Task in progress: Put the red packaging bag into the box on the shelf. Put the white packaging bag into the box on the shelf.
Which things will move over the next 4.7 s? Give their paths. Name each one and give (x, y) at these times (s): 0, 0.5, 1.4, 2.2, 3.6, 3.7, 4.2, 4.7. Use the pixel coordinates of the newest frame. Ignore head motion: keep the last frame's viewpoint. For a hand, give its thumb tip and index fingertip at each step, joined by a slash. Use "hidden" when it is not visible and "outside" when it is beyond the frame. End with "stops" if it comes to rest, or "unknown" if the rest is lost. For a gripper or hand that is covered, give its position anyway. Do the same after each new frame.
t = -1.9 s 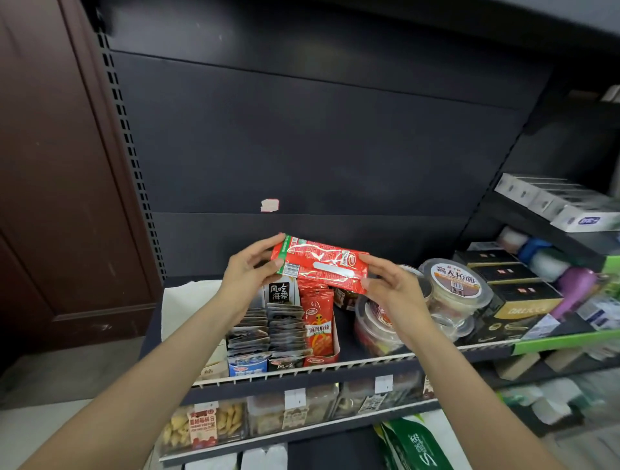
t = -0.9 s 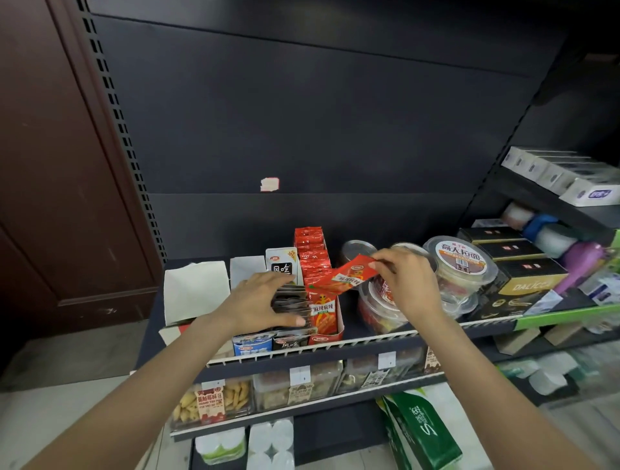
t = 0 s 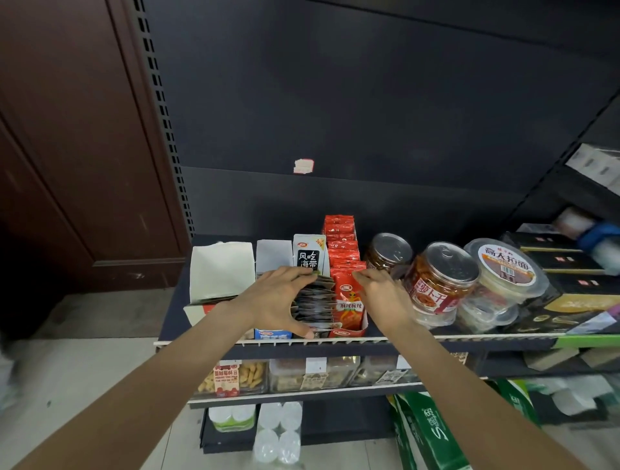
red snack packet: (349, 291) (357, 306) stops
white kelp snack packet: (309, 256) (309, 256) (311, 255) (332, 189) (316, 217) (313, 213) (343, 197) (338, 198)
left hand: (315, 330)/(318, 269) (289, 251)/(290, 228) (293, 257)/(297, 241) (292, 220)/(293, 213) (267, 228)/(277, 196) (260, 229)/(274, 209) (292, 232)/(290, 219) (298, 251)/(301, 241)
right hand: (364, 291)/(353, 264) (341, 245)/(336, 227) (319, 241)/(323, 242) (353, 171)/(348, 170) (359, 221)/(350, 200) (363, 223)/(347, 203) (374, 191)/(371, 191) (365, 183)/(362, 184)

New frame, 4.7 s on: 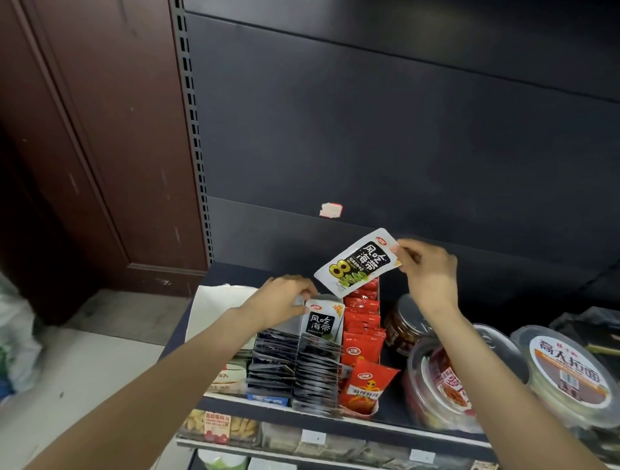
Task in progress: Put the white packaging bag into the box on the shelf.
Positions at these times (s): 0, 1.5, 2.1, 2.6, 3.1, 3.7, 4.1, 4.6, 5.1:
white kelp snack packet: (358, 263) (325, 295) (336, 288) (343, 276) (336, 320) (334, 360) (336, 322) (368, 283) (372, 265)
left hand: (309, 307)/(315, 294) (306, 302)/(315, 294) (303, 300)/(310, 294) (303, 263)/(309, 279) (291, 291)/(304, 262) (291, 310)/(306, 268) (296, 296)/(304, 289) (297, 294)/(311, 285) (307, 288)/(312, 282)
right hand: (393, 246)/(390, 244) (335, 305)/(329, 299) (352, 268)/(350, 269) (388, 249)/(385, 255) (396, 297)/(390, 281) (404, 331)/(400, 302) (403, 297)/(394, 293) (407, 268)/(402, 267) (405, 257)/(403, 252)

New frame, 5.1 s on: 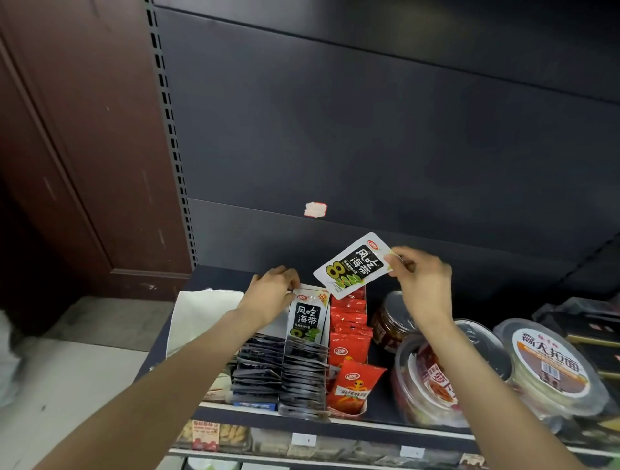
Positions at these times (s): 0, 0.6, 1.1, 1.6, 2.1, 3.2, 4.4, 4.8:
white kelp snack packet: (354, 266) (315, 293) (309, 301) (300, 330) (300, 330) (300, 330) (300, 330) hidden
white kelp snack packet: (308, 317) (308, 317) (308, 317) (308, 295) (298, 268) (295, 312) (304, 286) (310, 312)
left hand: (293, 289)/(297, 283) (295, 304)/(294, 306) (296, 306)/(296, 306) (287, 265)/(288, 267) (249, 236)/(254, 241) (261, 283)/(266, 269) (279, 255)/(276, 258) (304, 279)/(311, 274)
right hand: (389, 255)/(387, 250) (332, 276)/(323, 273) (324, 283)/(317, 284) (343, 285)/(329, 274) (343, 282)/(341, 290) (368, 300)/(362, 292) (342, 313)/(345, 283) (341, 316)/(344, 286)

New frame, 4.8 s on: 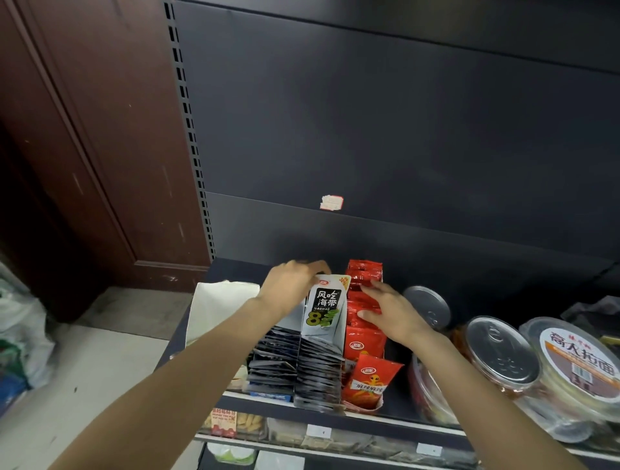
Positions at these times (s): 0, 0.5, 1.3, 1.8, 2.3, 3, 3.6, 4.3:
white kelp snack packet: (325, 305) (326, 313) (268, 365) stops
white kelp snack packet: hidden hidden (287, 376) (276, 376) (278, 378) (238, 417) (298, 362) (285, 341)
left hand: (320, 273)/(327, 267) (310, 293)/(328, 279) (288, 355)/(293, 331) (288, 310)/(296, 288) (276, 283)/(286, 283) (269, 308)/(283, 264) (293, 346)/(298, 301) (282, 348)/(289, 328)
right hand: (357, 310)/(361, 280) (357, 311)/(360, 279) (324, 338)/(313, 333) (361, 281)/(355, 279) (386, 297)/(382, 289) (381, 333)/(383, 298) (388, 299)/(385, 294) (336, 304)/(325, 295)

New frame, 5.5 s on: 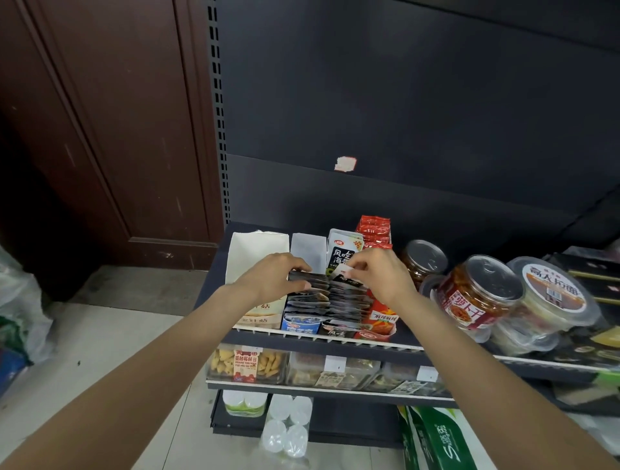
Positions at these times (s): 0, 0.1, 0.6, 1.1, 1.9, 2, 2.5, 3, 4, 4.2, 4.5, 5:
white kelp snack packet: (345, 273) (359, 269) (399, 221) (386, 234) (382, 247) (375, 242) (368, 247) (346, 251) (352, 254) stops
white kelp snack packet: hidden hidden hidden hidden hidden hidden hidden hidden (347, 274) (363, 258) (365, 234) (374, 220)
left hand: (309, 281)/(310, 268) (309, 277)/(311, 261) (306, 204)/(323, 232) (315, 224)/(318, 192) (305, 234)/(309, 222) (305, 233)/(311, 228) (318, 289)/(315, 258) (316, 291)/(318, 275) (311, 287)/(312, 266) (312, 258)/(314, 247) (322, 214)/(327, 232) (328, 227)/(339, 192)
right hand: (345, 270)/(344, 265) (357, 256)/(355, 250) (413, 218)/(411, 213) (419, 240)/(408, 219) (411, 250)/(402, 229) (407, 242)/(401, 231) (375, 241)/(372, 241) (357, 255)/(351, 245) (358, 260)/(346, 256) (388, 236)/(376, 231) (413, 220)/(406, 215) (411, 239)/(415, 214)

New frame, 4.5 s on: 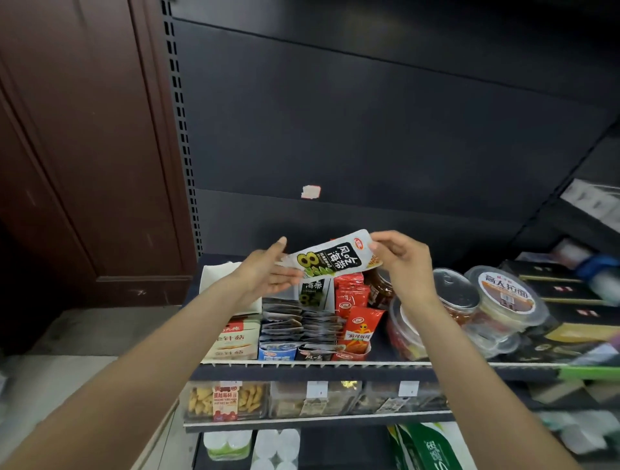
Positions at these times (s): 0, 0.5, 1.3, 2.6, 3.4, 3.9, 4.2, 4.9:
white kelp snack packet: (329, 258) (335, 244) (329, 260) (314, 284) (314, 275) hidden hidden hidden
white kelp snack packet: hidden hidden hidden hidden (319, 302) (346, 275) (406, 284) outside
left hand: (289, 242)/(296, 258) (295, 253)/(302, 221) (294, 263)/(290, 253) (290, 309)/(292, 294) (284, 309)/(287, 294) (317, 280)/(320, 269) (358, 265)/(363, 262) outside
right hand: (372, 242)/(365, 238) (371, 259)/(373, 236) (368, 254)/(362, 250) (323, 280)/(320, 252) (325, 295)/(320, 295) (383, 257)/(377, 253) (465, 286)/(461, 284) outside

